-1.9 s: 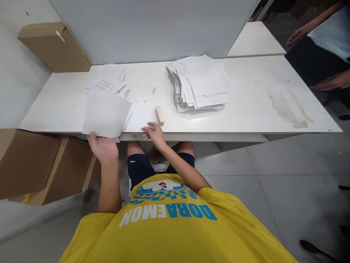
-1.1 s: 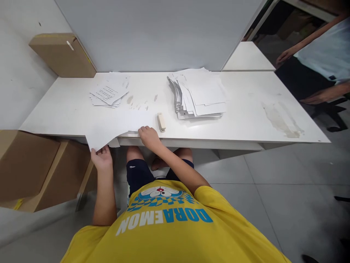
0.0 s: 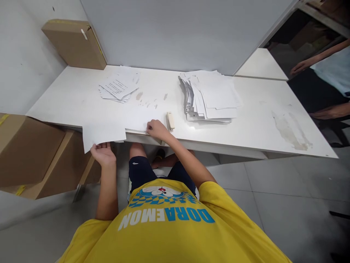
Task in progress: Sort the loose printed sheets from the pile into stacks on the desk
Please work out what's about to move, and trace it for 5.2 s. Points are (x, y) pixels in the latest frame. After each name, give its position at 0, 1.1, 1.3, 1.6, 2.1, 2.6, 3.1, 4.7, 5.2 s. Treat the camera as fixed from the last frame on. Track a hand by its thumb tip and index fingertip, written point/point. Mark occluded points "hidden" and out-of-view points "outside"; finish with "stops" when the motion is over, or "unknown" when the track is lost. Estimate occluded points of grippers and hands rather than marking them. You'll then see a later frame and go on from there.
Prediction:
blank white paper sheets: (104, 131) (119, 129) (117, 135) (122, 142) (133, 124) (135, 121) (156, 140) (194, 138) (204, 112)
left hand: (94, 143)/(96, 145) (111, 138)/(117, 136) (117, 141)/(113, 137) (125, 149)/(116, 142) (121, 130)/(111, 120) (119, 125)/(114, 117) (135, 138)/(137, 134) (165, 132)/(175, 127) (165, 133)/(175, 125)
right hand: (148, 130)/(148, 132) (130, 147)/(130, 148) (138, 148)/(139, 144) (148, 146)/(144, 139) (151, 127)/(152, 127) (150, 130)/(149, 126) (173, 145)/(171, 145) (207, 141)/(205, 140) unknown

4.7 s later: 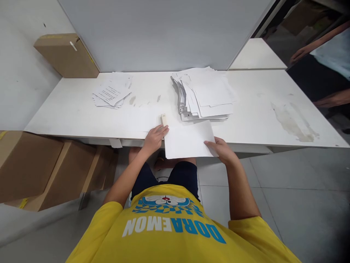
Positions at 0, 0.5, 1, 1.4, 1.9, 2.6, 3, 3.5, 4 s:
blank white paper sheets: (189, 140) (198, 112) (206, 87) stops
printed paper sheets: (112, 93) (112, 93) (112, 93) (112, 93) (110, 94) (111, 95) (114, 103) (132, 126) (132, 130)
left hand: (160, 136)/(170, 130) (160, 137)/(169, 127) (162, 138)/(171, 129) (146, 144)/(147, 132) (114, 107)/(116, 104) (116, 109)/(117, 105) (115, 112)/(117, 114) (145, 142)/(146, 138) (137, 143)/(143, 138)

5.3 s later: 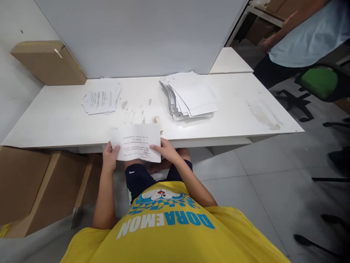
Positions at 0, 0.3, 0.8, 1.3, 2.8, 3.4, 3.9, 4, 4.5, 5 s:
printed paper sheets: (136, 142) (164, 154) (186, 142) (186, 139) (204, 94) (192, 93) (189, 91) (189, 91) (193, 87) (193, 87)
left hand: (119, 144)/(117, 140) (145, 156)/(145, 152) (163, 148)/(157, 140) (159, 141)/(157, 130) (151, 137)/(162, 124) (151, 139)/(162, 127) (152, 140)/(164, 128) (153, 140)/(164, 128) (109, 113)/(103, 111) (120, 107)/(110, 101)
right hand: (150, 145)/(148, 141) (179, 153)/(176, 150) (199, 142)/(197, 141) (198, 137)/(197, 138) (215, 103)/(214, 99) (197, 111)/(209, 103) (181, 109)/(188, 100) (182, 108)/(188, 99) (194, 131)/(195, 123) (194, 129)/(193, 122)

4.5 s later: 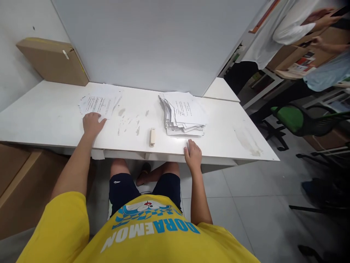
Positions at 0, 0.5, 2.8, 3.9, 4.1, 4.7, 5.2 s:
printed paper sheets: (100, 104) (101, 103) hidden (160, 152) (167, 151) (191, 134) (190, 132)
left hand: (106, 118)/(100, 115) (118, 114)/(109, 107) unknown
right hand: (186, 148)/(188, 140) (186, 145)/(186, 139) (185, 143)/(183, 138) (176, 156)/(176, 153) (184, 158)/(183, 156) (204, 139)/(203, 136) (202, 138)/(200, 133)

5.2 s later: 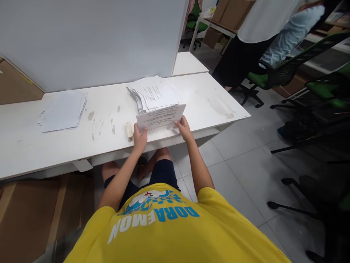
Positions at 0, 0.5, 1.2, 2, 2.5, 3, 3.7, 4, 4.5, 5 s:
printed paper sheets: (161, 118) (155, 152) (153, 149) (154, 148) (153, 147) (175, 75) (158, 92) (156, 93) stops
left hand: (147, 126)/(143, 123) (141, 156)/(137, 153) (136, 154)/(130, 148) (131, 145)/(133, 135) (126, 145)/(133, 135) (126, 144)/(132, 134) (127, 143)/(131, 134) (124, 144)/(127, 133) (79, 125)/(74, 121) (77, 127)/(72, 121)
right hand: (174, 120)/(173, 115) (174, 147)/(172, 142) (171, 146)/(171, 140) (171, 146)/(172, 141) (171, 146)/(171, 142) (185, 104)/(185, 105) (166, 100)/(167, 99) (153, 104)/(154, 98) (167, 108)/(166, 99) (169, 109)/(169, 101)

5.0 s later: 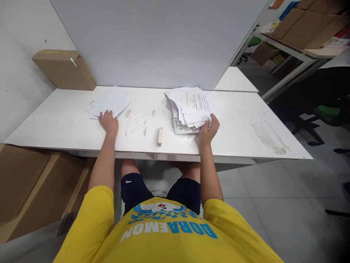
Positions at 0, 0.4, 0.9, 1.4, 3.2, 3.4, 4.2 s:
blank white paper sheets: (108, 104) (110, 103) (113, 101) (138, 129) (209, 130) (210, 137) (187, 165)
left hand: (115, 117)/(113, 112) (119, 114)/(109, 111) (112, 111)/(112, 113) (121, 125)/(121, 124) (184, 133)/(178, 129) (179, 139)/(174, 137) (162, 159)/(161, 155)
right hand: (208, 122)/(210, 114) (207, 122)/(209, 114) (209, 120)/(210, 112) (190, 132)/(184, 126) (220, 132)/(217, 130) (221, 137)/(218, 137) (201, 167)/(198, 164)

